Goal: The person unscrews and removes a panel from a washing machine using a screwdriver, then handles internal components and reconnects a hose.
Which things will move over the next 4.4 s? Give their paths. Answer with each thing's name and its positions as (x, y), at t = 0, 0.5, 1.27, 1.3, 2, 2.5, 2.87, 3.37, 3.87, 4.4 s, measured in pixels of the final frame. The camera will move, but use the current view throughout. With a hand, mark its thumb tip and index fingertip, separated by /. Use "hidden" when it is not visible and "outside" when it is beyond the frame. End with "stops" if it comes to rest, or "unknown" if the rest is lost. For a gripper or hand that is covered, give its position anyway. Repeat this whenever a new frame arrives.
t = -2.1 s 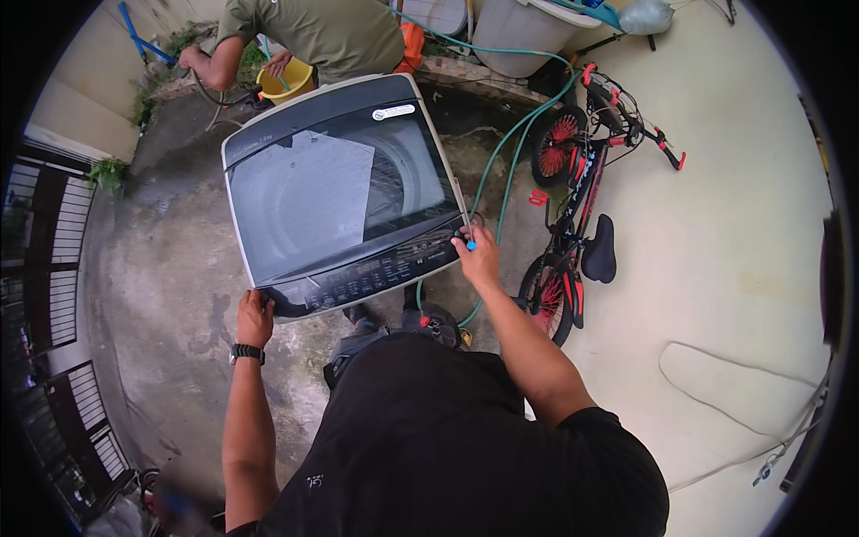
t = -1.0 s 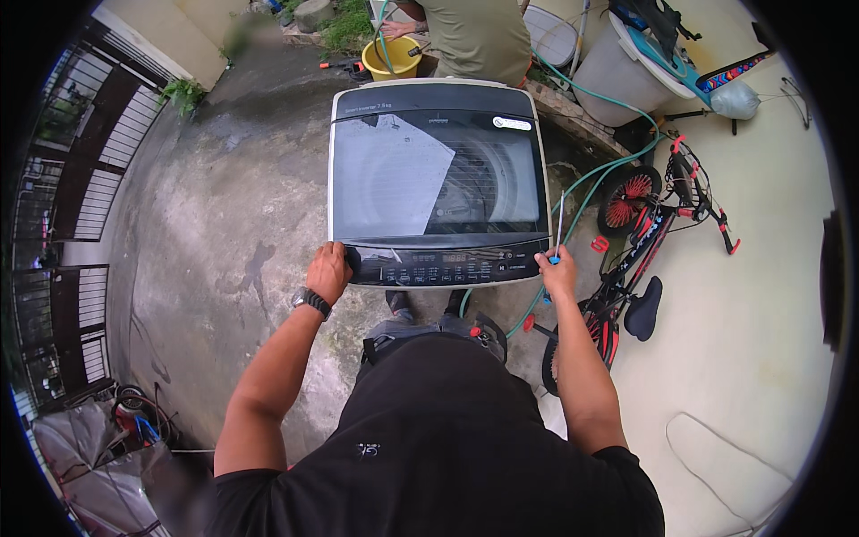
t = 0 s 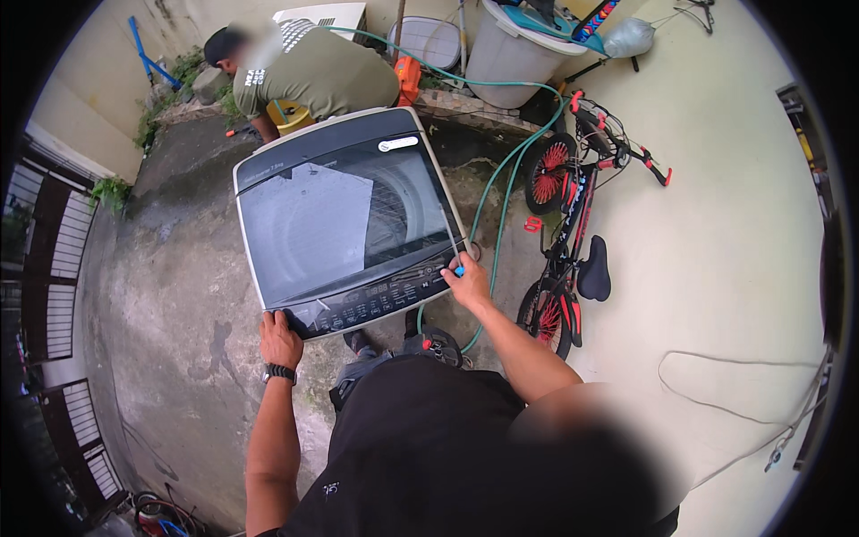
blue and black screwdriver: (458, 264) (365, 304) (652, 340) (669, 345) hidden hidden hidden hidden (792, 308) (521, 292)
left hand: (287, 331)/(285, 321) (343, 302)/(349, 300) (540, 300)/(545, 289) (556, 297)/(561, 285) unknown
right hand: (444, 271)/(457, 267) (368, 330)/(369, 318) (637, 343)/(642, 344) (655, 345)/(658, 346) unknown

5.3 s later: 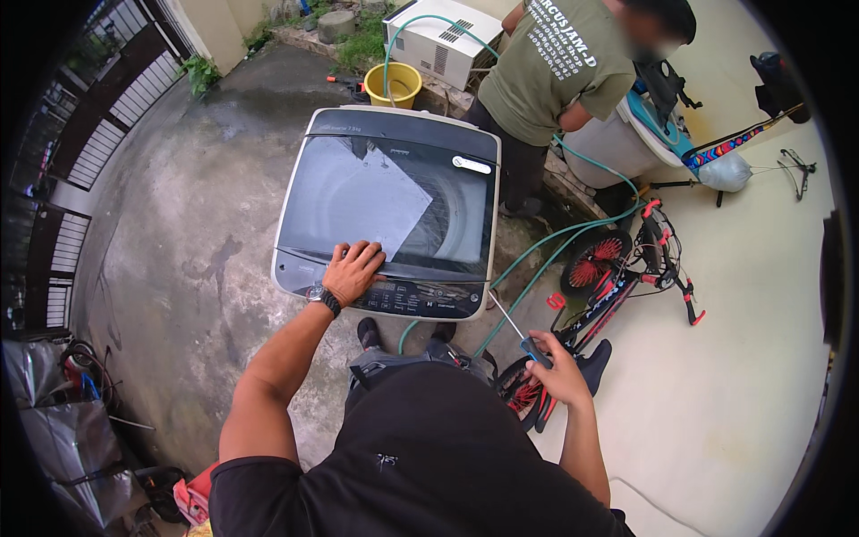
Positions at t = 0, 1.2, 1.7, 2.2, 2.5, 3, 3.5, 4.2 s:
blue and black screwdriver: (528, 345) (495, 322) (499, 285) (495, 274) (484, 272) hidden hidden hidden
top-load washing machine: (389, 215) (389, 215) (395, 237) (384, 254) (360, 270) (353, 273) stops
black-framed glass washer lid: (388, 201) (313, 151) stops
left hand: (380, 278)/(380, 252) (266, 224)/(260, 238) (264, 258)/(264, 275) (263, 301)/(268, 321) (263, 334)/(275, 350) (265, 332)/(274, 336) outside outside
right hand: (532, 366)/(531, 334) (502, 313)/(502, 303) (498, 264)/(496, 260) (494, 258)/(493, 254) (477, 255)/(473, 248) (483, 249)/(471, 246) (407, 270)/(406, 268) (490, 275)/(492, 268)

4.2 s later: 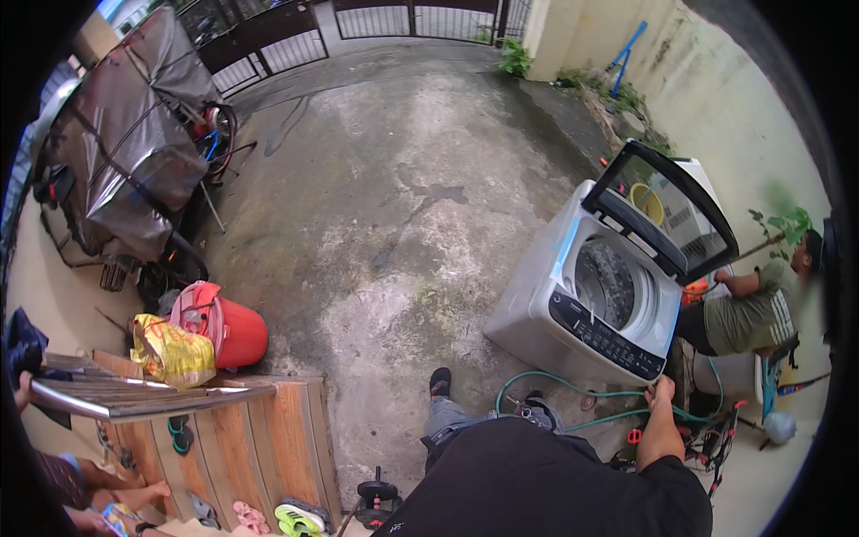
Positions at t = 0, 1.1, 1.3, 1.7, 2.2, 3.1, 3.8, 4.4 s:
blue and black screwdriver: hidden (623, 400) (615, 414) (634, 418) (624, 419) (606, 420) (663, 409) (662, 396)
top-load washing machine: (601, 295) (601, 295) (601, 295) (601, 295) (598, 304) (572, 306) (590, 310) (590, 310)
yellow and blue detergent sachet: (118, 518) (510, 214) (601, 164) (678, 201) hidden hidden hidden hidden
left hand: (105, 470)/(115, 486) (494, 214)/(486, 209) (584, 163)/(585, 168) (540, 244)/(523, 244) (542, 282)/(533, 270) (528, 250)/(526, 230) (618, 389)/(621, 388) (611, 388)/(615, 385)
right hand: (659, 375)/(658, 373) (626, 395)/(630, 394) (616, 408)/(621, 409) (634, 410)/(638, 414) (645, 372)/(645, 366) (600, 419)/(606, 419) (658, 412)/(670, 403) (655, 401)/(667, 389)

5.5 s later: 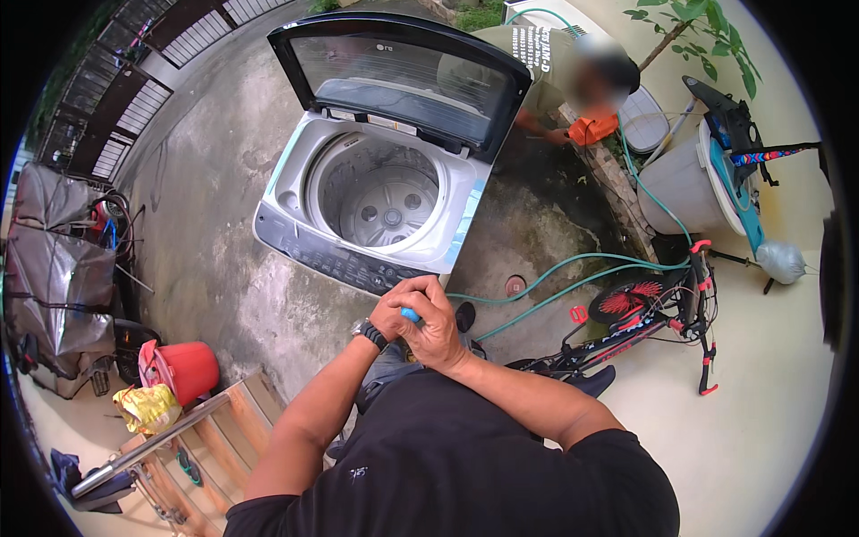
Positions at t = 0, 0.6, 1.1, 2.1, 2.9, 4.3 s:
blue and black screwdriver: (412, 314) (426, 303) (434, 290) (421, 297) (409, 290) hidden
left hand: (425, 307)/(427, 289) (427, 304)/(423, 285) (433, 298)/(439, 285) (439, 290)/(445, 280) (436, 291)/(437, 284) (419, 284)/(427, 273)
right hand: (383, 328)/(390, 309) (410, 313)/(405, 300) (434, 316)/(438, 297) (427, 315)/(426, 296) (417, 309)/(411, 294) (406, 305)/(403, 277)

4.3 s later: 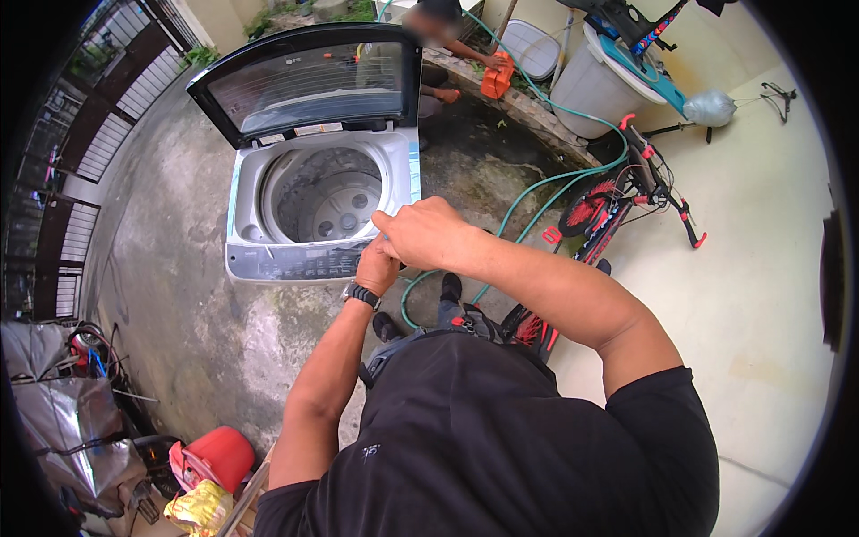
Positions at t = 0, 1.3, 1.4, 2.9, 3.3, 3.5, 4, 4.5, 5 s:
blue and black screwdriver: hidden (420, 236) (410, 236) (418, 224) (438, 251) (439, 255) (440, 260) (436, 243) (431, 240)
right hand: (396, 253)/(383, 232) (413, 245)/(403, 224) (411, 243)/(401, 223) (419, 238)/(409, 222) (423, 254)/(418, 240) (424, 256)/(418, 243) (420, 256)/(418, 246) (418, 249)/(416, 232) (418, 247)/(414, 232)

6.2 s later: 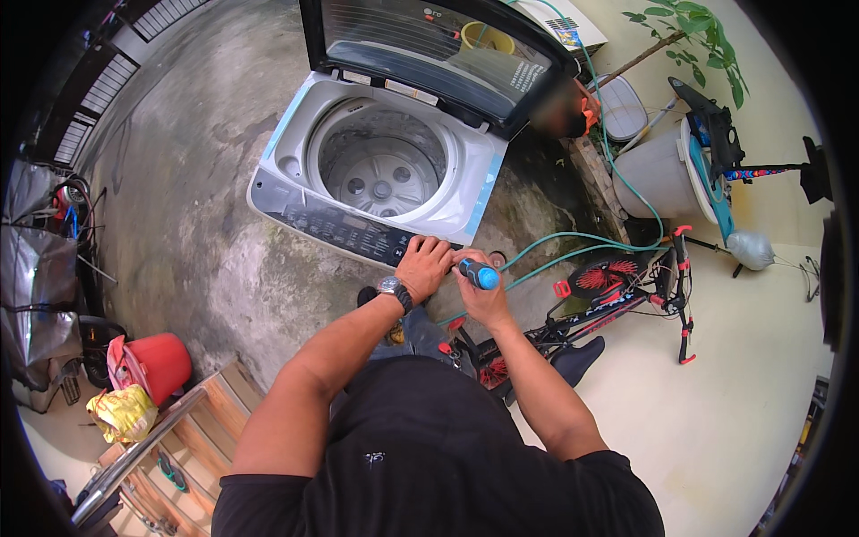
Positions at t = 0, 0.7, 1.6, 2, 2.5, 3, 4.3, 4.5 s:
blue and black screwdriver: (472, 271) (491, 274) (484, 276) (483, 276) (485, 275) (486, 277) (262, 221) (234, 239)
left hand: (448, 266)/(451, 254) (449, 266)/(451, 247) (446, 270)/(449, 249) (447, 270)/(449, 249) (447, 271)/(450, 249) (449, 266)/(450, 252) (279, 202)/(278, 194) (268, 207)/(269, 198)
right hand: (457, 270)/(461, 259) (464, 267)/(470, 249) (459, 270)/(465, 254) (458, 270)/(465, 254) (459, 270)/(465, 255) (459, 271)/(465, 256) (257, 222)/(250, 199) (245, 243)/(226, 219)

